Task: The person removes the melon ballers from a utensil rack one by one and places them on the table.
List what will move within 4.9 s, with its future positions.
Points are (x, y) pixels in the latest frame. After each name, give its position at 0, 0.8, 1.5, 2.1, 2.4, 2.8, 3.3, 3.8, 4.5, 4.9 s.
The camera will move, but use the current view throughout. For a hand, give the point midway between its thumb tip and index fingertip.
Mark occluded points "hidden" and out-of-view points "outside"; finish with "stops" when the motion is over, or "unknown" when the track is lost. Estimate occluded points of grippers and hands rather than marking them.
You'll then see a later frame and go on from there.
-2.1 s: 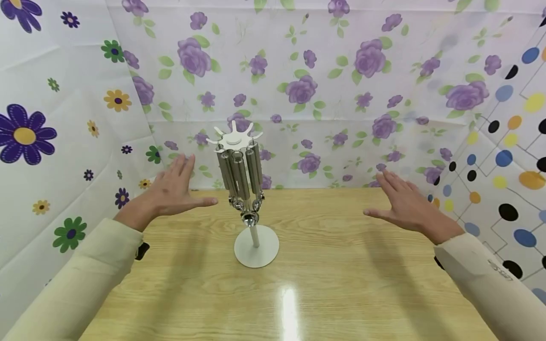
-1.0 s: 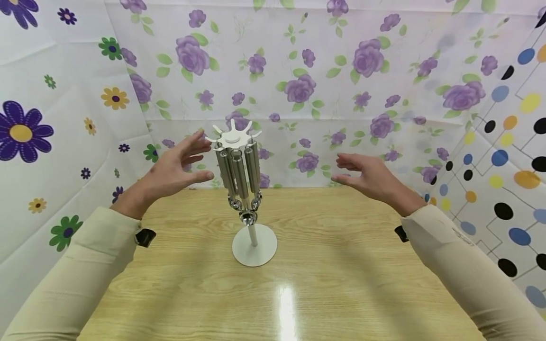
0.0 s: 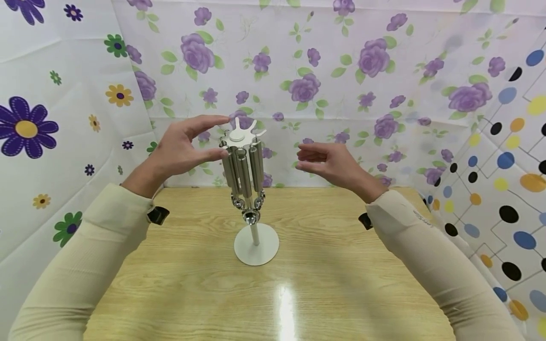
small steel melon baller: hidden hidden (259, 167) (273, 165) (282, 175) (289, 187) (292, 205) (292, 220) (291, 232) (292, 239)
left hand: (226, 138) (236, 145) stops
right hand: (295, 157) (264, 155) (256, 155) (270, 156) (279, 168) (286, 181) (288, 196) (288, 207) (289, 218) (288, 223)

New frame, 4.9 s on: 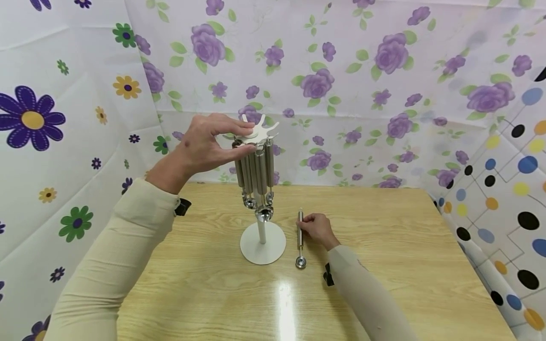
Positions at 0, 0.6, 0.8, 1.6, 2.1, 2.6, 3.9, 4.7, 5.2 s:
small steel melon baller: hidden hidden hidden (271, 169) (271, 169) (271, 169) (285, 161) (308, 185) (313, 200)
right hand: (296, 222) (294, 227) (293, 227) (297, 195) (288, 177) (275, 173) (280, 169) (302, 194) (308, 206)

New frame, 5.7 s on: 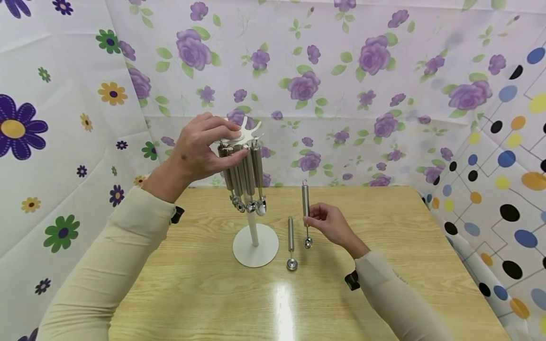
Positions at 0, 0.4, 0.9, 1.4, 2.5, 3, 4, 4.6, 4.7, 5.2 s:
small steel melon baller: (306, 213) (308, 223) (309, 233) (310, 239) stops
right hand: (302, 216) (303, 224) (305, 232) (306, 237) (304, 241) (306, 226) (281, 189) (261, 179) (258, 178) (255, 177)

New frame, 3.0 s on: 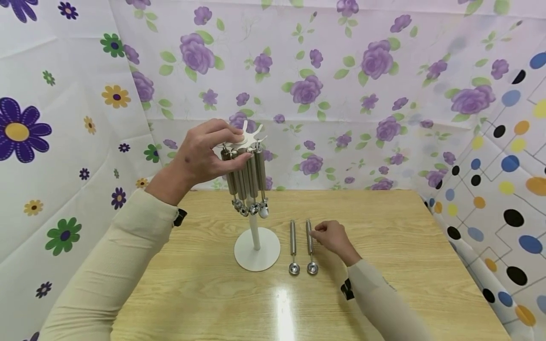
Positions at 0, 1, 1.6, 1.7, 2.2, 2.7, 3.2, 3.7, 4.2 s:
large steel scoop: (261, 180) (261, 180) (261, 180) (261, 180) (263, 178) (271, 173) (285, 186) (299, 195) (311, 203)
right hand: (308, 230) (283, 192) (263, 182) (260, 181) (257, 180) (266, 176) (280, 189) (293, 196) (304, 202)

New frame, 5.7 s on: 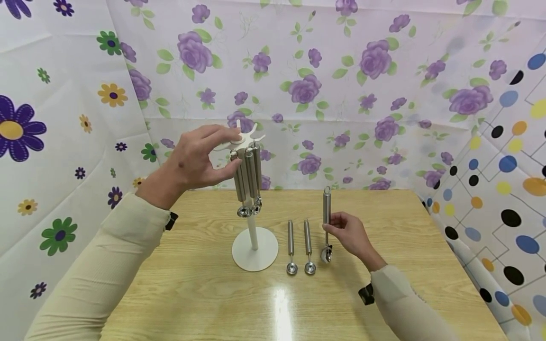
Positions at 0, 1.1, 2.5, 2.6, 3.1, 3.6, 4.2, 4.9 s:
large steel scoop: (327, 224) (328, 238) (324, 250) stops
right hand: (321, 222) (323, 231) (319, 244) (319, 245) (321, 230) (310, 209) (301, 189) (279, 177)

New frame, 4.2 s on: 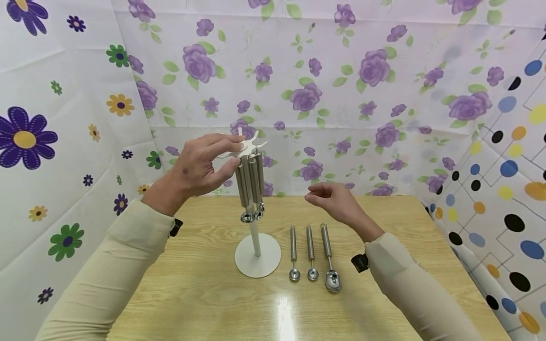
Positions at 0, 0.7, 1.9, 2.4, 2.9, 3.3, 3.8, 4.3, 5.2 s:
small steel melon baller: (260, 179) (260, 179) (260, 178) (266, 173) (278, 181) (292, 191) (302, 199) (315, 204) (335, 219)
right hand: (303, 193) (281, 182) (254, 179) (260, 176) (273, 184) (287, 194) (297, 201) (309, 206) (328, 217)

